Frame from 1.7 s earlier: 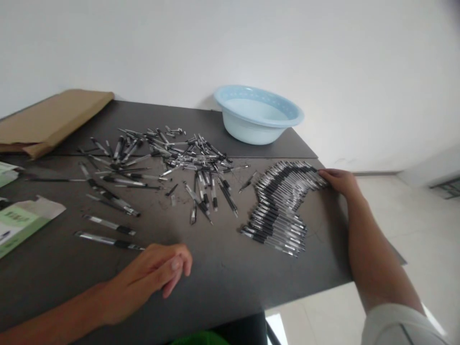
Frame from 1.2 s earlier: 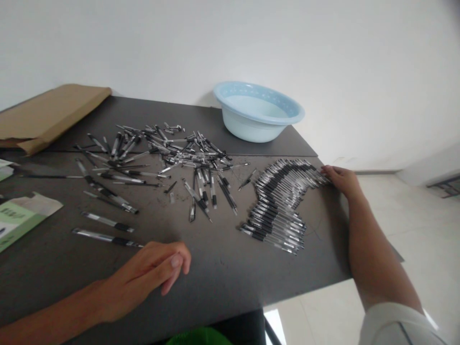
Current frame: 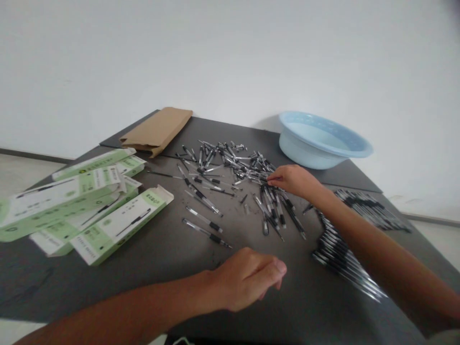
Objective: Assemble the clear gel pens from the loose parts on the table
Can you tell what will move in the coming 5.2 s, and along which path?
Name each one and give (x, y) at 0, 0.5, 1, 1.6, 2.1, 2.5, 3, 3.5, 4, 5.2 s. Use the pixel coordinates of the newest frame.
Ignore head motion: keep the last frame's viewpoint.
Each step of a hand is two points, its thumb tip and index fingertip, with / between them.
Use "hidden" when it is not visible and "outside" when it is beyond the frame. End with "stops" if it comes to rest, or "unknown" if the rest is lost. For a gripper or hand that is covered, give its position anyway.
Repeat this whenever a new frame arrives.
clear pen barrel with black grip: hidden hidden (262, 182) (263, 221) (278, 235) (280, 235) (276, 232) (275, 238) (273, 235) (276, 241)
black ink refill: hidden hidden hidden hidden hidden (277, 183) (275, 181) (290, 184) (323, 206) (366, 192)
left hand: (285, 264)/(280, 294) (287, 269)/(276, 294) (290, 273)/(265, 288) (240, 206)/(261, 234) (278, 237)/(279, 252) (277, 241)/(278, 256) (275, 236)/(276, 251) (275, 250)/(275, 252) (272, 249)/(274, 249) (275, 250)/(274, 255)
right hand: (269, 183)/(269, 180) (263, 181)/(264, 177) (262, 182)/(262, 178) (278, 226)/(269, 221) (283, 209)/(272, 197) (270, 186)/(270, 182) (268, 183)/(269, 181) (287, 194)/(290, 196) (324, 200)/(295, 193) (349, 201)/(331, 212)

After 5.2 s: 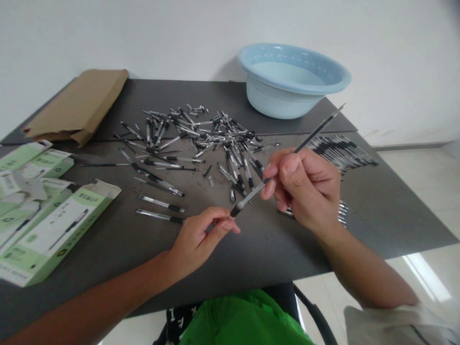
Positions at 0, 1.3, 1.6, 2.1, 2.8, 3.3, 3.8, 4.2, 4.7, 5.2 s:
clear pen barrel with black grip: (234, 213) (231, 214) (231, 215) (232, 209) (233, 211) (232, 208) (227, 203) (224, 200) (210, 194) (193, 196)
black pen cap clip: hidden hidden hidden hidden hidden hidden (263, 140) (270, 139) (269, 142) (229, 221)
left hand: (231, 223)/(233, 226) (227, 222)/(233, 221) (227, 223)/(235, 229) (226, 219)/(235, 227) (225, 220)/(234, 229) (223, 217)/(233, 227) (221, 213)/(230, 216) (221, 212)/(230, 210) (209, 207)/(219, 212) (219, 210)/(199, 218)
right hand: (284, 161)/(266, 179) (283, 164)/(246, 148) (283, 132)/(282, 128) (272, 149)/(271, 144) (260, 144)/(260, 140) (263, 143)/(263, 140) (264, 142)/(266, 139) (273, 140)/(273, 143) (274, 144)/(277, 147) (238, 222)/(237, 222)

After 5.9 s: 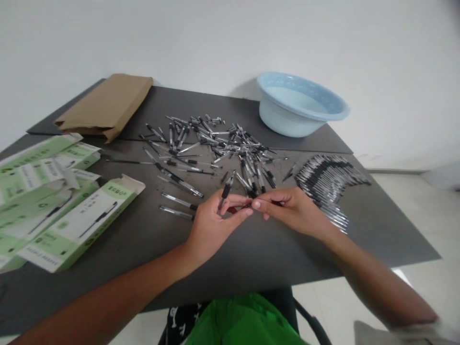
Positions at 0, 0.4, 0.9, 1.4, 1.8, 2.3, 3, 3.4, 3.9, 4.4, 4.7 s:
clear pen barrel with black grip: (225, 195) (226, 197) (231, 200) (235, 201) (233, 200) (227, 191) (224, 184) (226, 182) (223, 181) (218, 177) (216, 176)
black pen cap clip: (249, 203) (250, 206) (250, 210) (252, 213) (252, 212) (254, 211) (252, 208) (254, 213) (249, 205) (245, 201) (243, 200)
clear pen cap: hidden hidden hidden hidden (264, 150) (272, 188) (257, 206) (259, 204) (257, 199) (261, 205) (260, 209)
left hand: (249, 210)/(243, 208) (247, 208)/(239, 216) (247, 211)/(240, 218) (248, 213)/(243, 219) (247, 214)/(240, 220) (255, 212)/(228, 216) (255, 211)/(227, 209) (253, 207)/(228, 209) (251, 207)/(225, 208) (245, 202)/(220, 204) (245, 201)/(217, 202)
right hand: (254, 206)/(251, 212) (271, 165)/(273, 172) (265, 155)/(265, 152) (264, 156)/(264, 153) (264, 151)/(265, 152) (269, 196)/(262, 186) (259, 214)/(248, 203) (262, 212)/(253, 205) (262, 208)/(258, 193) (262, 214)/(250, 204) (257, 219)/(255, 211)

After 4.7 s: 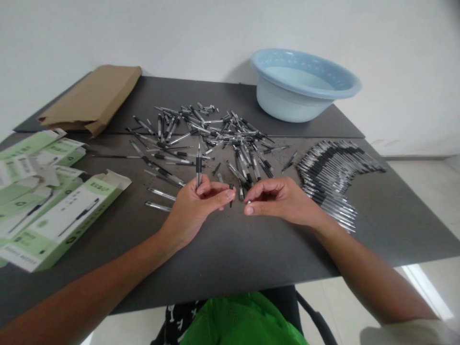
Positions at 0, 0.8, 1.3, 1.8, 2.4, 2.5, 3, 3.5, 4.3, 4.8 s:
clear pen barrel with black grip: (199, 168) (206, 172) (204, 173) (208, 173) (217, 181) (219, 183) (224, 192) (235, 207) (237, 211) (238, 213)
clear pen cap: (249, 203) (257, 170) (269, 156) hidden hidden hidden hidden hidden hidden hidden
silver cone pen tip: hidden hidden hidden hidden (273, 152) (270, 153) (246, 179) (264, 190) (261, 197) (266, 198)
left hand: (233, 195)/(203, 197) (237, 191)/(209, 197) (226, 178)/(216, 203) (224, 178)/(212, 206) (217, 183)/(221, 201) (223, 188)/(231, 191) (227, 201)/(232, 197) (226, 209)/(221, 233) (230, 211)/(223, 236) (233, 214)/(223, 238)
right hand: (245, 215)/(244, 206) (254, 174)/(254, 168) (272, 154)/(272, 151) (266, 159)/(267, 155) (277, 155)/(272, 150) (272, 159)/(267, 152) (252, 187)/(240, 178) (266, 195)/(262, 184) (269, 201)/(264, 195) (270, 201)/(267, 193)

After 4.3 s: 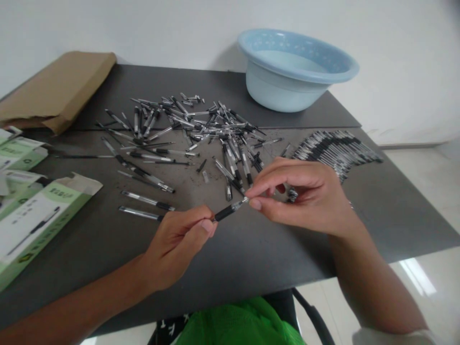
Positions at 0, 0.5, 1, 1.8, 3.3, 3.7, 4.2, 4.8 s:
clear pen barrel with black grip: (220, 216) (221, 218) (225, 219) (225, 219) (229, 221) (227, 214) (228, 212) (225, 207)
silver cone pen tip: (246, 199) (251, 201) (251, 204) (230, 200) (235, 191) (233, 187) (235, 190) (230, 184)
left hand: (210, 217)/(204, 245) (214, 220)/(204, 249) (221, 225)/(224, 237) (229, 228)/(240, 239) (230, 226)/(239, 243) (231, 225)/(238, 246) (231, 223)/(238, 241) (225, 220)/(233, 233)
right hand: (253, 205)/(247, 199) (254, 205)/(250, 197) (252, 209)/(240, 195) (228, 213)/(223, 201) (222, 207)/(221, 200) (228, 198)/(212, 200) (235, 189)/(226, 181) (261, 135)/(255, 136)

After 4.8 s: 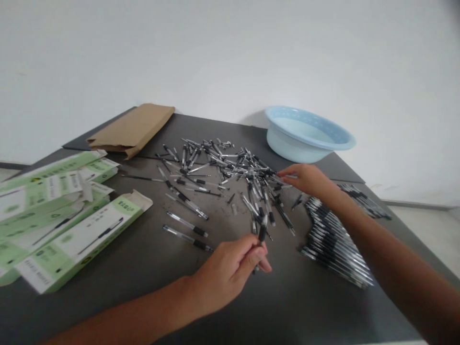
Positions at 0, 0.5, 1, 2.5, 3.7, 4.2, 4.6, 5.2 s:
clear pen barrel with black grip: (262, 238) (267, 244) (247, 226) (238, 214) (234, 213) (236, 205) (243, 208) (242, 208)
black pen cap clip: hidden hidden hidden hidden (257, 230) (263, 240) (265, 245) (265, 244)
clear pen cap: hidden hidden hidden (278, 194) (261, 226) (266, 227) (270, 234) (268, 231)
silver cone pen tip: (266, 218) (276, 226) (258, 206) (247, 194) (240, 192) (241, 188) (248, 192) (248, 193)
left hand: (264, 249)/(268, 264) (266, 256)/(270, 273) (249, 234)/(248, 258) (267, 247)/(233, 243) (264, 236)/(232, 244) (266, 236)/(231, 235) (268, 247)/(234, 239) (264, 251)/(232, 239)
right hand: (283, 180)/(278, 179) (273, 183)/(275, 181) (269, 211)/(267, 209) (280, 196)/(274, 193) (262, 243)/(261, 235) (272, 244)/(263, 222) (271, 244)/(261, 231) (272, 230)/(265, 225)

